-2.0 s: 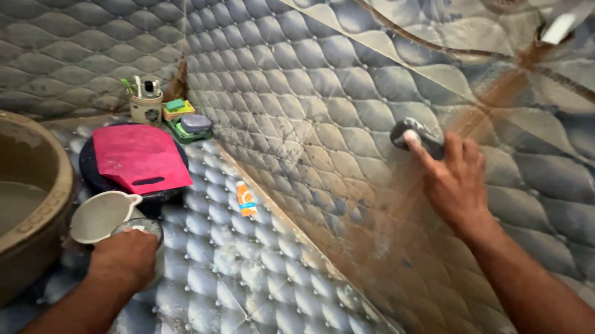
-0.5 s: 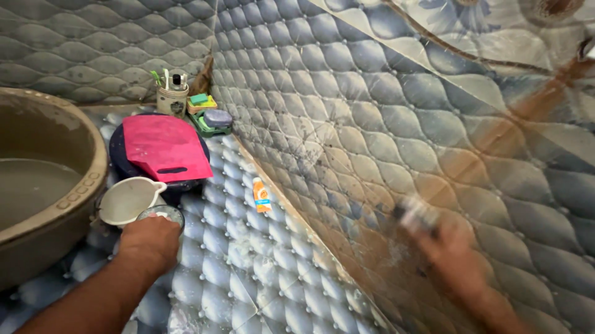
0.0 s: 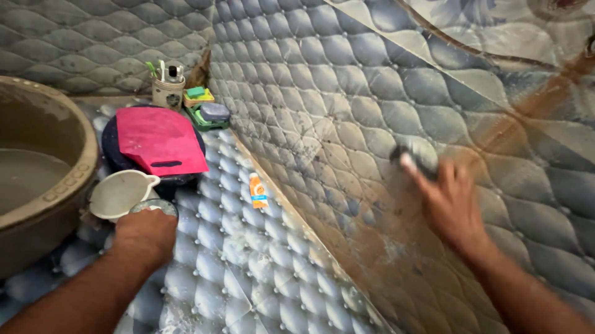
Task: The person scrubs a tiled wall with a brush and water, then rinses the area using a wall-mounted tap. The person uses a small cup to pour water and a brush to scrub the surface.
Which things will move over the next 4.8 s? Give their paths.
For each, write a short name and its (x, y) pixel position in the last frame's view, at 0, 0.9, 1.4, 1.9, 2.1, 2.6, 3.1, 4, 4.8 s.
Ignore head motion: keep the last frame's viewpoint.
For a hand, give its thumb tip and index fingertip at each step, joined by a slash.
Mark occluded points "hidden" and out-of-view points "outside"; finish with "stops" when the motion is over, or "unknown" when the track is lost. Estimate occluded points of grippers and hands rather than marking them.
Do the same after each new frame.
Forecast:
black scrub brush: (416, 160) (454, 267) (390, 201) (396, 189) (398, 196) (400, 193) (455, 267) (422, 210) (390, 178)
left hand: (162, 236)/(164, 234) (158, 233)/(158, 234) (157, 230)/(157, 232) (163, 227)/(163, 229) (165, 227)/(167, 229) (162, 226)/(162, 229) (153, 228)/(149, 232) (150, 229)/(147, 228) (154, 231)/(154, 232)
right hand: (438, 194)/(406, 168) (467, 276)/(435, 250) (416, 226)/(383, 202) (415, 215)/(385, 191) (422, 224)/(392, 199) (419, 219)/(389, 195) (474, 286)/(435, 258) (436, 234)/(408, 207) (402, 202)/(380, 177)

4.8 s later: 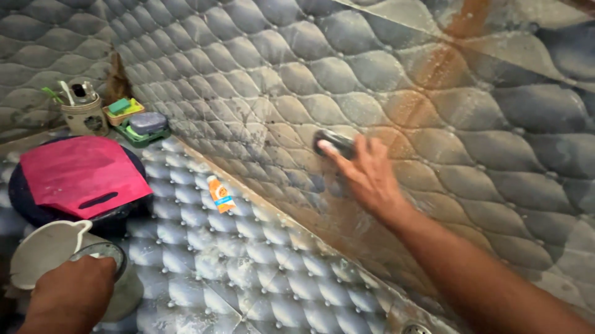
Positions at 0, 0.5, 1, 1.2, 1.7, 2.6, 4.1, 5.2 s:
black scrub brush: (336, 145) (422, 212) (387, 188) (440, 220) (386, 179) (431, 213) (422, 215) (327, 171)
right hand: (356, 167)/(325, 148) (443, 230)/(397, 204) (413, 214)/(375, 191) (459, 239)/(414, 213) (409, 201)/(373, 182) (452, 230)/(405, 209) (444, 233)/(401, 211) (346, 187)/(315, 173)

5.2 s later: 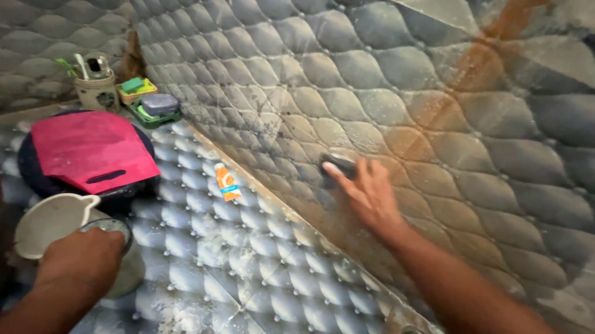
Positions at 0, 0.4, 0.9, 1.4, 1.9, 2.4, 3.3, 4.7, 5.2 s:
black scrub brush: (340, 167) (430, 242) (342, 166) (363, 182) (411, 214) (335, 156) (409, 192) (375, 164) (363, 158)
right hand: (358, 185)/(328, 167) (442, 265)/(407, 236) (360, 188)/(331, 167) (388, 205)/(353, 180) (430, 236)/(391, 202) (358, 177)/(324, 157) (433, 220)/(398, 195) (400, 191)/(364, 164) (382, 181)/(350, 159)

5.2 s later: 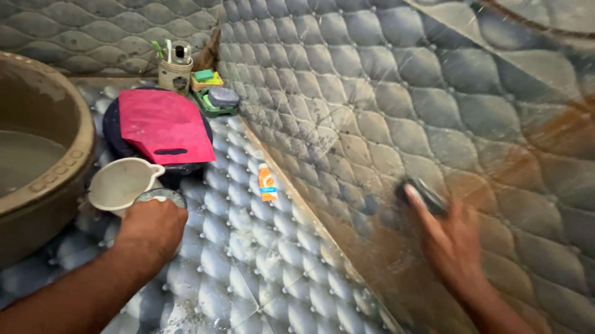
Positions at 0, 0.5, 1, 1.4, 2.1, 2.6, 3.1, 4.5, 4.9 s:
black scrub brush: (425, 197) (516, 291) (406, 179) (475, 261) (473, 313) (424, 265) (393, 217) (470, 212) (472, 205)
left hand: (167, 228)/(170, 227) (171, 227)/(173, 228) (167, 226)/(169, 227) (170, 226)/(172, 228) (168, 226)/(169, 228) (169, 224)/(169, 226) (171, 222)/(171, 225) (350, 242)/(327, 226) (469, 189)/(415, 187)
right hand: (439, 224)/(412, 194) (512, 294)/(481, 259) (425, 207)/(397, 177) (483, 284)/(451, 250) (482, 316)/(443, 285) (449, 294)/(414, 261) (410, 242)/(384, 216) (495, 243)/(480, 196) (504, 229)/(511, 185)

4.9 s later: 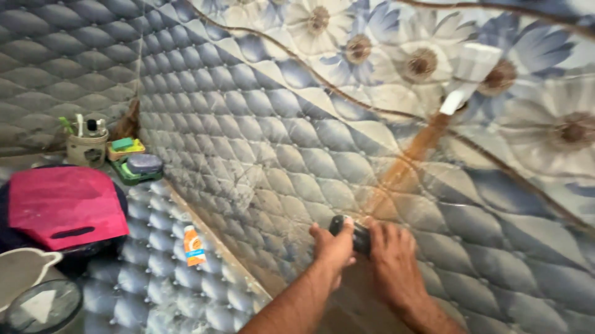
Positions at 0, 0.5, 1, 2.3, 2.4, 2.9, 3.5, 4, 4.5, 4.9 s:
black scrub brush: (354, 236) (357, 223) (342, 209) (395, 159) (433, 177) (373, 152) (404, 133) (363, 117) (479, 149) (425, 135)
left hand: (350, 222)/(317, 226) (354, 209)/(321, 220) (339, 191)/(319, 211) (412, 164)/(369, 143) (439, 186)/(405, 149) (391, 160)/(345, 140) (420, 145)/(382, 114) (389, 128)/(356, 100) (476, 164)/(461, 115) (441, 149)/(405, 112)
right hand: (376, 251)/(372, 216) (372, 248)/(385, 206) (439, 263)/(499, 237) (436, 235)/(493, 218) (437, 234)/(494, 216) (437, 235)/(492, 213) (522, 176)/(575, 136) (549, 171)/outside (554, 174)/outside (549, 173)/outside

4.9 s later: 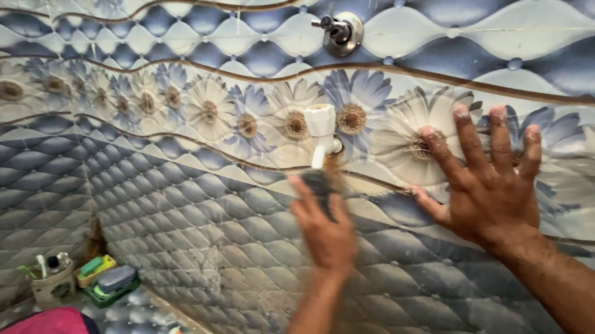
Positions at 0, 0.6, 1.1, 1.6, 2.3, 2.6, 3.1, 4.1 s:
black scrub brush: (316, 189) (284, 194) (268, 199) (350, 225) (355, 216) (250, 210) (310, 212) (253, 234)
left hand: (335, 196)/(291, 177) (301, 196)/(262, 185) (290, 200)/(252, 186) (363, 239)/(339, 204) (366, 226)/(344, 194) (270, 208)/(232, 202) (320, 225)/(288, 200) (272, 232)/(236, 228)

